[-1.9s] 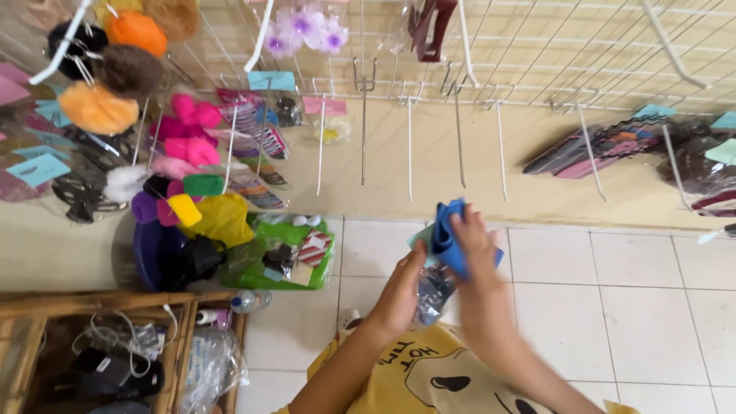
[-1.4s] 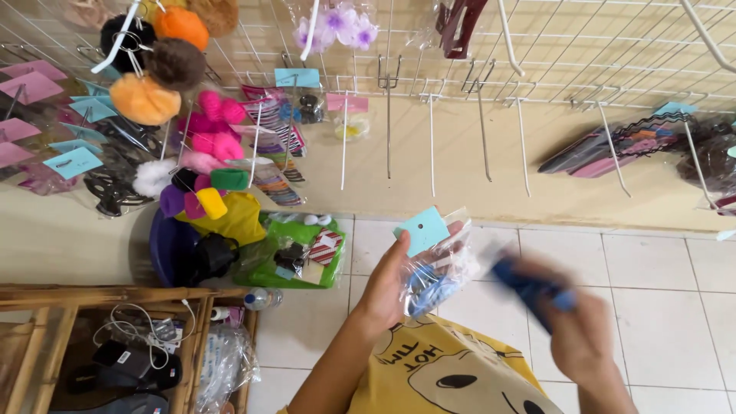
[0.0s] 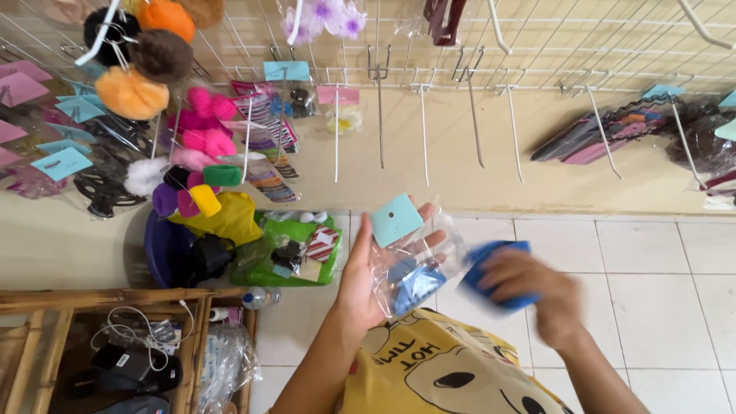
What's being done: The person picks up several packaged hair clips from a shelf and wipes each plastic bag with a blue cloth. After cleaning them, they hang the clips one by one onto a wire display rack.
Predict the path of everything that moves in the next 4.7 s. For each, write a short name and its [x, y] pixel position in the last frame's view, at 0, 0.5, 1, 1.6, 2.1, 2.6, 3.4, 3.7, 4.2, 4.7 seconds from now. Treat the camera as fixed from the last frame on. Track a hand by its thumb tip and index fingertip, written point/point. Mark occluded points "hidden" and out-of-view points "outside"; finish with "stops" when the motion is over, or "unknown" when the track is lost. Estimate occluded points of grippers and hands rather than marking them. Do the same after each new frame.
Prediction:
blue cloth: [497, 271] [438, 243] [455, 259] [456, 278] [446, 264] [451, 274] [446, 294] [532, 235] [448, 253] [440, 276]
bagged blue claw clip with teal tag: [409, 260] [427, 298] [431, 246] [432, 276] [434, 268] [424, 259] [420, 267] [434, 262] [433, 238] [427, 231]
left hand: [361, 214]/[414, 202] [402, 242]/[446, 227] [418, 262]/[408, 203] [398, 254]/[427, 245] [418, 266]/[432, 252] [405, 244]/[427, 246] [405, 251]/[432, 246] [416, 245]/[437, 240] [413, 253]/[433, 238] [391, 231]/[438, 228]
right hand: [525, 292]/[503, 288] [441, 271]/[418, 239] [429, 291]/[440, 236] [490, 259]/[449, 256] [434, 285]/[418, 254] [469, 296]/[440, 268] [468, 312]/[427, 291] [507, 260]/[502, 223] [435, 265]/[415, 237] [433, 298]/[402, 274]

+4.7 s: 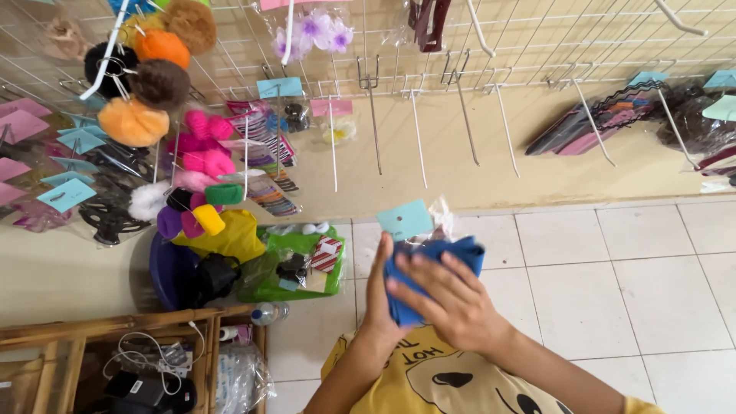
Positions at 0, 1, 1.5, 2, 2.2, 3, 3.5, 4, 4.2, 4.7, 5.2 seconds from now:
blue cloth: [432, 278] [465, 290] [456, 235] [449, 246] [440, 289] [460, 305] [456, 248] [459, 238] [436, 297] [440, 251] [503, 272]
bagged blue claw clip with teal tag: [416, 236] [416, 265] [435, 287] [420, 293] [418, 249] [428, 266] [433, 308] [420, 263] [415, 243] [416, 273] [433, 269]
left hand: [381, 240]/[427, 232] [384, 249]/[418, 243] [433, 270]/[449, 256] [416, 259]/[433, 251] [386, 242]/[434, 242] [393, 247]/[436, 248] [428, 270]/[449, 252] [426, 261]/[451, 246] [369, 237]/[420, 228] [390, 247]/[424, 238] [394, 246]/[430, 239]
right hand: [429, 301]/[395, 280] [482, 320]/[466, 309] [451, 266]/[437, 224] [438, 263]/[428, 226] [440, 305]/[412, 282] [465, 338]/[442, 324] [441, 271]/[422, 241] [436, 265]/[425, 233] [435, 315]/[402, 299] [445, 265]/[423, 243] [510, 254]/[493, 244]

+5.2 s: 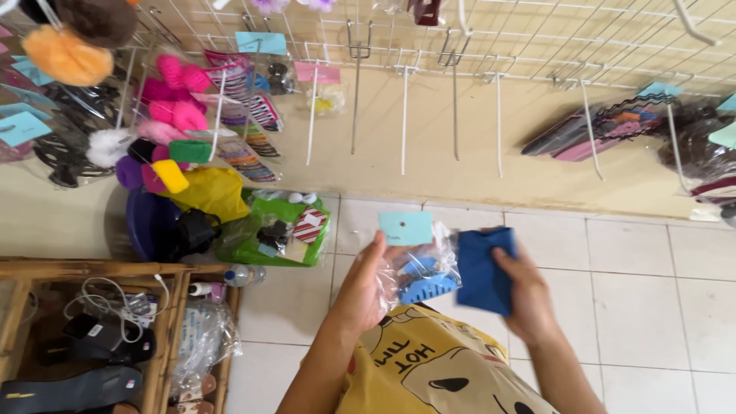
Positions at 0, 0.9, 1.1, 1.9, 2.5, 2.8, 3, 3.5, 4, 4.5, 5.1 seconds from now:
blue cloth: [485, 270] [490, 245] [447, 228] [438, 223] [438, 203] [444, 201] [445, 199] [450, 194] [447, 217] [436, 233] [468, 239]
bagged blue claw clip with teal tag: [416, 261] [430, 245] [424, 268] [411, 229] [409, 226] [410, 220] [411, 215] [404, 145] [398, 88] [397, 82] [372, 58]
left hand: [379, 233]/[417, 230] [399, 246]/[420, 219] [410, 256]/[437, 242] [430, 281]/[405, 227] [390, 213]/[391, 202] [392, 205]/[391, 193] [395, 202]/[393, 190] [393, 152]/[394, 144] [386, 88]/[375, 94] [383, 88]/[368, 78] [431, 228]/[420, 179]
right hand: [495, 253]/[479, 241] [466, 262]/[461, 231] [430, 252]/[422, 217] [417, 230]/[415, 220] [416, 206]/[416, 213] [424, 198]/[423, 207] [425, 196]/[427, 203] [431, 191]/[437, 166] [425, 213]/[429, 200] [418, 225]/[420, 222] [455, 232]/[448, 230]

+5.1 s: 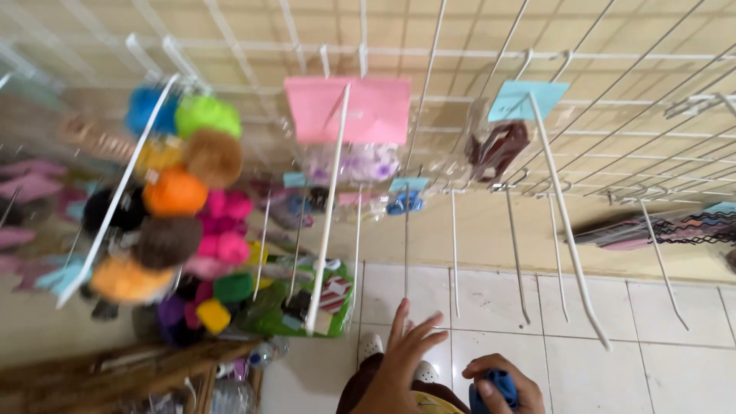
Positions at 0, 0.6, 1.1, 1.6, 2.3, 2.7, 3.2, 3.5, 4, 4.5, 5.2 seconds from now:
blue cloth: [493, 392] outside outside [375, 326] [379, 305] [332, 364] outside outside [466, 413] outside outside
bagged purple flower clip with pink tag: hidden outside outside outside outside outside outside [332, 408] outside outside outside
left hand: [451, 401]/[441, 333] outside outside outside outside outside outside outside/[351, 392] outside/[355, 404] outside [311, 412]/[344, 395]
right hand: [478, 382]/[471, 374] outside/[426, 396] outside [370, 327]/[368, 308] [374, 307]/[373, 289] [326, 369]/[331, 339] outside/[440, 409] outside outside/[458, 410] outside/[365, 402] outside

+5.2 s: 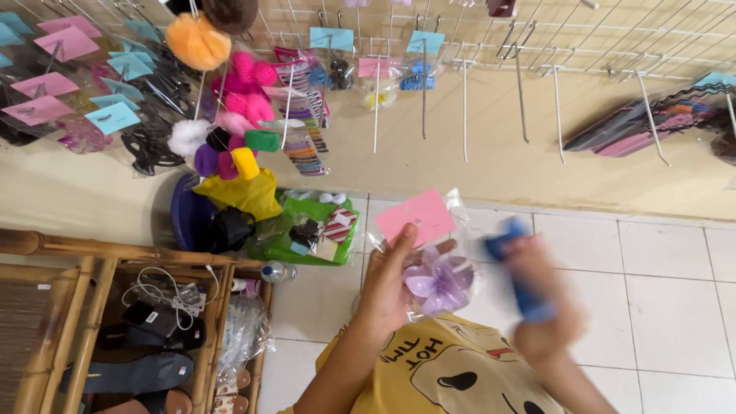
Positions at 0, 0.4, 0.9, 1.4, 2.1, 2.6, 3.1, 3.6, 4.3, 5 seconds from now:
blue cloth: [520, 271] [532, 261] [499, 241] [488, 269] [564, 251] [459, 268] [443, 289] [516, 241] [545, 229] [509, 286]
bagged purple flower clip with pink tag: [428, 255] [408, 251] [435, 265] [444, 261] [435, 261] [430, 249] [438, 235] [443, 255] [413, 245] [422, 253]
left hand: [409, 230]/[431, 225] [398, 234]/[413, 228] [423, 249]/[436, 256] [407, 233]/[408, 217] [413, 258]/[437, 263] [418, 251]/[449, 261] [405, 238]/[434, 243] [424, 241]/[448, 247] [386, 230]/[414, 228] [394, 229]/[425, 234]
right hand: [530, 281]/[516, 258] [526, 270]/[500, 248] [502, 244]/[484, 218] [460, 281]/[459, 254] [545, 250]/[551, 225] [469, 281]/[439, 250] [440, 308]/[407, 277] [510, 248]/[514, 222] [559, 206]/[536, 190] [515, 286]/[496, 277]

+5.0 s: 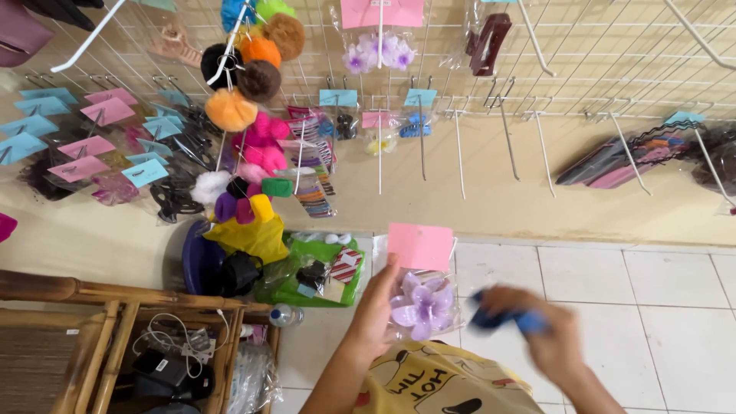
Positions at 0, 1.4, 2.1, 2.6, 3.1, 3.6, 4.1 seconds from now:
blue cloth: [508, 314] [450, 286] [527, 299] [449, 346] [462, 274] [589, 258] [438, 303]
bagged purple flower clip with pink tag: [421, 283] [440, 260] [427, 288] [441, 280] [438, 310] [444, 275] [448, 256]
left hand: [393, 260]/[424, 265] [423, 279]/[448, 287] [393, 259]/[435, 257] [411, 261]/[450, 272] [420, 269]/[456, 282] [416, 266]/[446, 281] [419, 259]/[467, 267]
right hand: [514, 314]/[494, 305] [452, 301]/[440, 259] [538, 297]/[512, 280] [449, 355]/[421, 343] [473, 297]/[448, 254] [582, 261]/[588, 227] [444, 315]/[414, 284]

